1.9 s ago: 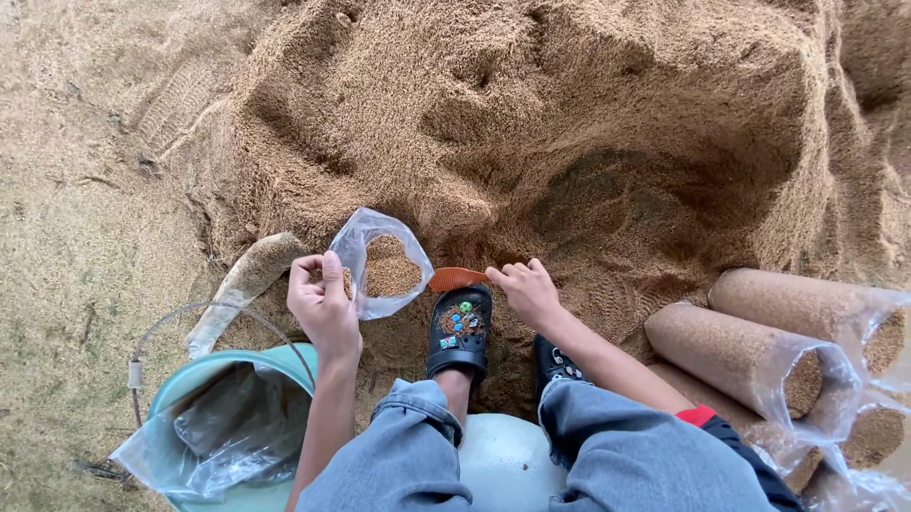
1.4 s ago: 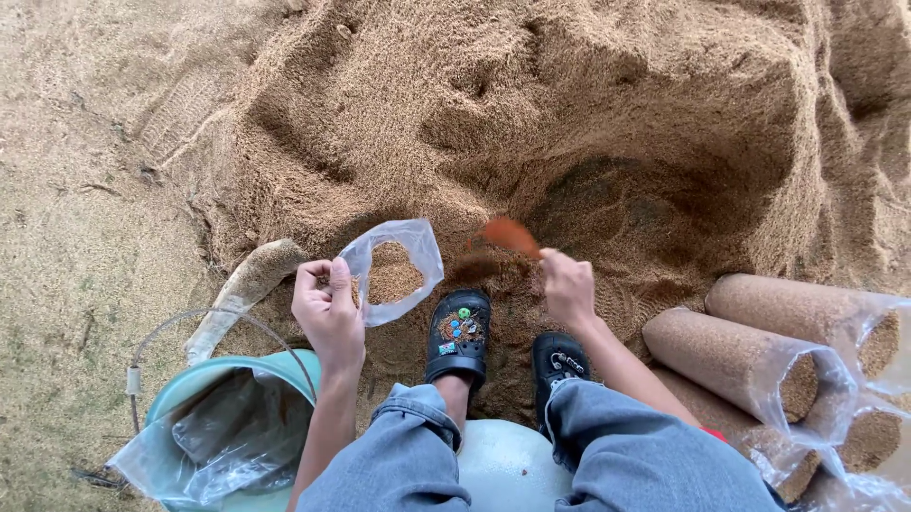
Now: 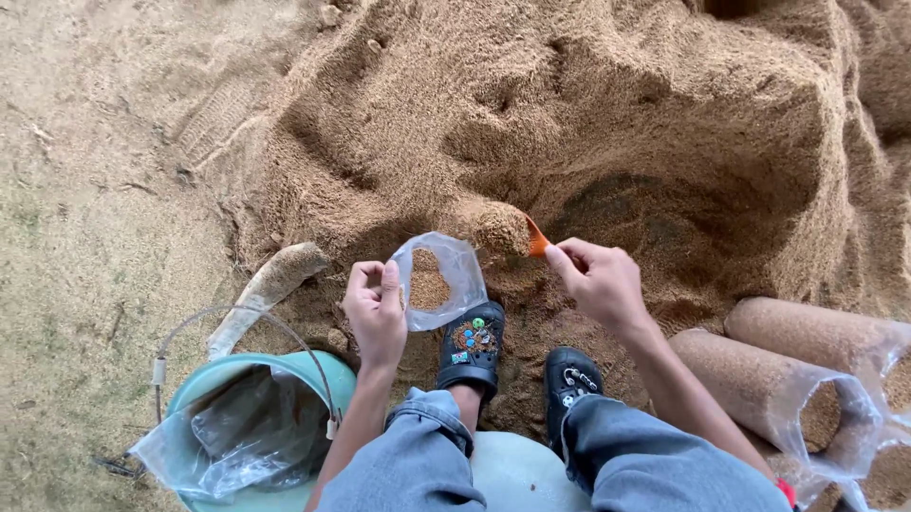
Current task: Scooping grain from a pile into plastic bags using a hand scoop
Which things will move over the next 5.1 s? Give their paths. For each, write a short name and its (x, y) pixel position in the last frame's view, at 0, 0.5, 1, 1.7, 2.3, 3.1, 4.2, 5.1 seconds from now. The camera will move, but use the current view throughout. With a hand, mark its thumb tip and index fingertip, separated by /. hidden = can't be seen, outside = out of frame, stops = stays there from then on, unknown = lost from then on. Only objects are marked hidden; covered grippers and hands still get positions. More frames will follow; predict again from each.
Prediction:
orange plastic scoop: (531, 239) (563, 183) (540, 254) (532, 263) (479, 261) (521, 289) (536, 243) (526, 259)
right hand: (546, 247)/(549, 263) (589, 231)/(581, 206) (556, 293)/(550, 274) (547, 271)/(547, 274) (526, 272)/(509, 260) (536, 300)/(534, 302) (566, 285)/(552, 256) (542, 269)/(539, 273)

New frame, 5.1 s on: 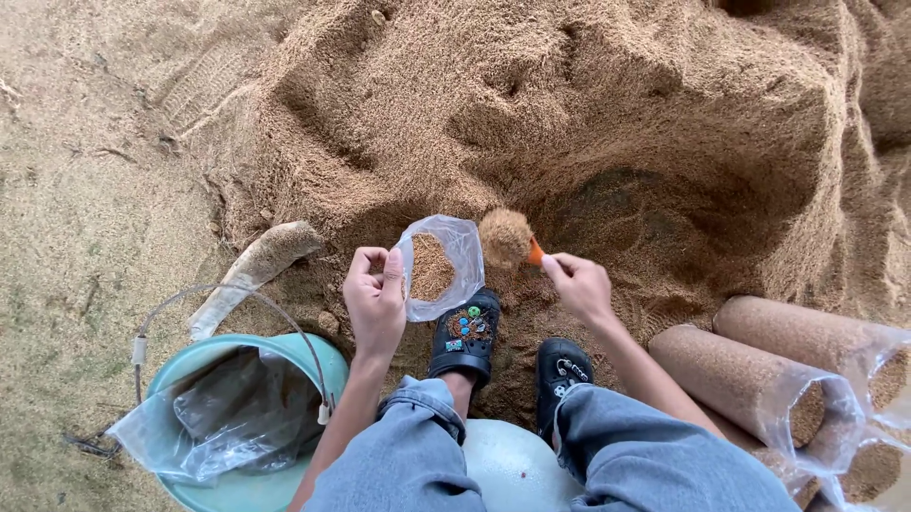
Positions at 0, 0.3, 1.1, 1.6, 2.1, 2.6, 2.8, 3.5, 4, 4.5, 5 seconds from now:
orange plastic scoop: (530, 249) (528, 223) (716, 209) (604, 195) (540, 239) (527, 269) (550, 245) (578, 182) (532, 243) (517, 260) (521, 235)
clear plastic bag of grain: (438, 266) (443, 264) (462, 280) (454, 280) (442, 283) (440, 281) (439, 279) (438, 265) (429, 267) (432, 268) (437, 271)
left hand: (393, 253)/(397, 262) (405, 251)/(410, 260) (419, 264)/(415, 276) (410, 258)/(408, 271) (409, 263)/(400, 281) (410, 272)/(408, 299) (411, 269)/(414, 296) (397, 240)/(412, 274) (388, 248)/(402, 279) (389, 250)/(403, 283) (401, 252)/(414, 280)
right hand: (545, 260)/(541, 263) (549, 233)/(543, 245) (693, 233)/(700, 222) (605, 231)/(608, 207) (554, 277)/(546, 263) (544, 284)/(538, 284) (569, 257)/(564, 259) (591, 234)/(589, 205) (552, 280)/(543, 266) (537, 275)/(532, 273) (550, 243)/(551, 244)

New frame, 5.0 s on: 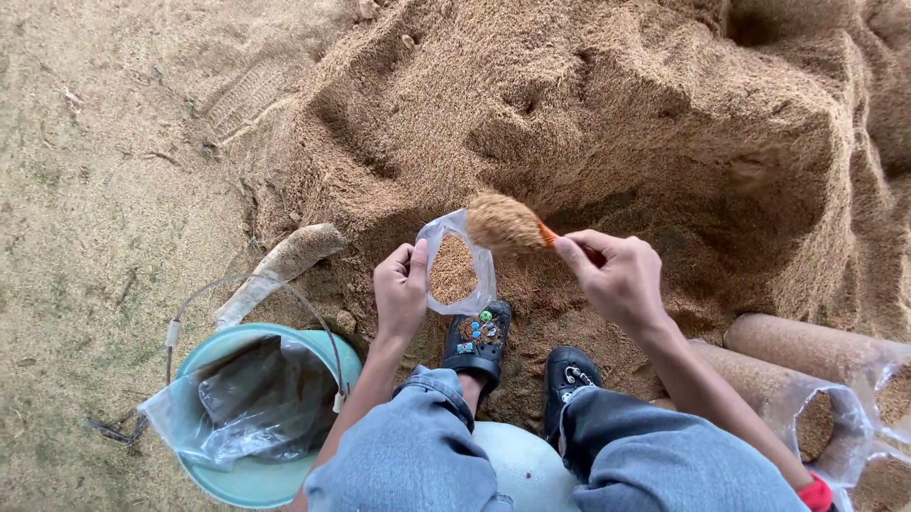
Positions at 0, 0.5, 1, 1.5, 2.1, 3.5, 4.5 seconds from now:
orange plastic scoop: (535, 232) (585, 232) (534, 284) (539, 254) (534, 225) (609, 285) (654, 285)
clear plastic bag of grain: (455, 265) (451, 264) (451, 264) (450, 263) (488, 267) (552, 331) (576, 321)
left hand: (423, 245)/(434, 272) (417, 245)/(428, 275) (421, 244)/(431, 274) (419, 244)/(431, 273) (457, 204)/(469, 255) (511, 310)/(501, 311) (532, 306)/(516, 301)
right hand: (562, 238)/(563, 242) (598, 266)/(595, 251) (550, 310)/(544, 304) (559, 271)/(553, 271) (626, 252)/(591, 236) (620, 338)/(624, 342) (648, 334)/(642, 337)

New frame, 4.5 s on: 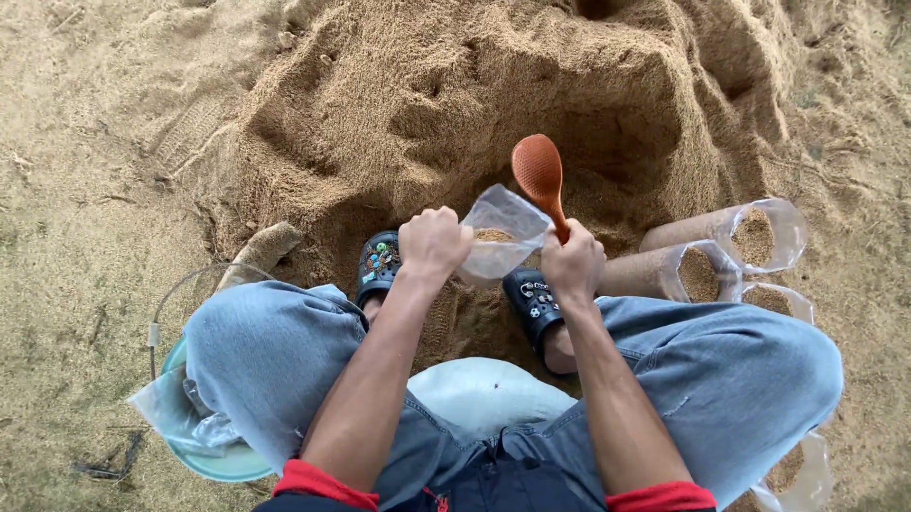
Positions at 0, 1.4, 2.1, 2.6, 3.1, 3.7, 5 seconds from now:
orange plastic scoop: (547, 192) (470, 279) (450, 253) (485, 220) (447, 263) hidden (454, 273)
clear plastic bag of grain: (498, 238) (505, 210) stops
left hand: (459, 229)/(449, 234) (449, 154)/(442, 140) (446, 117)/(446, 109) (423, 129)/(409, 129) (427, 130)/(411, 130) (414, 131)/(418, 128) (425, 131)/(410, 127)
right hand: (550, 229)/(551, 238) (484, 297)/(480, 304) (457, 259)/(450, 270) (499, 250)/(485, 264) (466, 284)/(461, 297) (440, 269)/(436, 278) (471, 293)/(464, 301)

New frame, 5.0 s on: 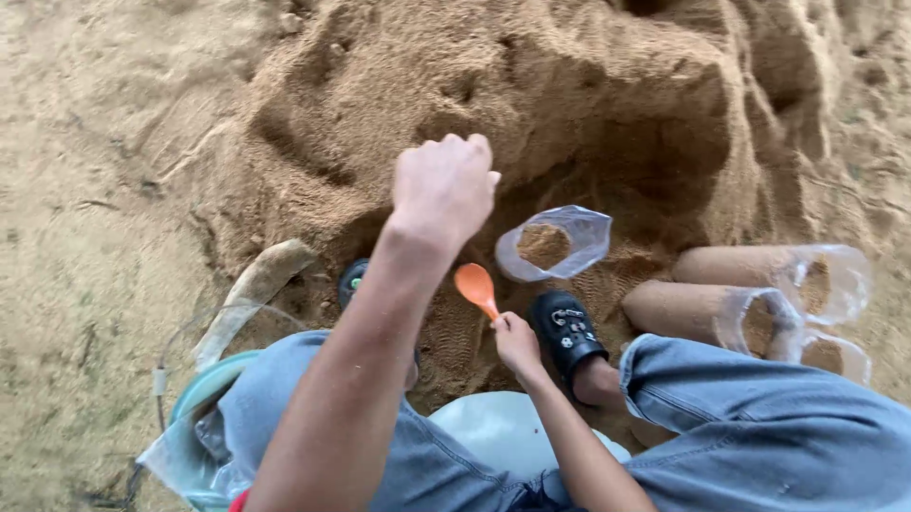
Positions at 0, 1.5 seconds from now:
orange plastic scoop: (481, 294) (538, 249)
right hand: (499, 318)/(491, 324) (536, 293)/(532, 304)

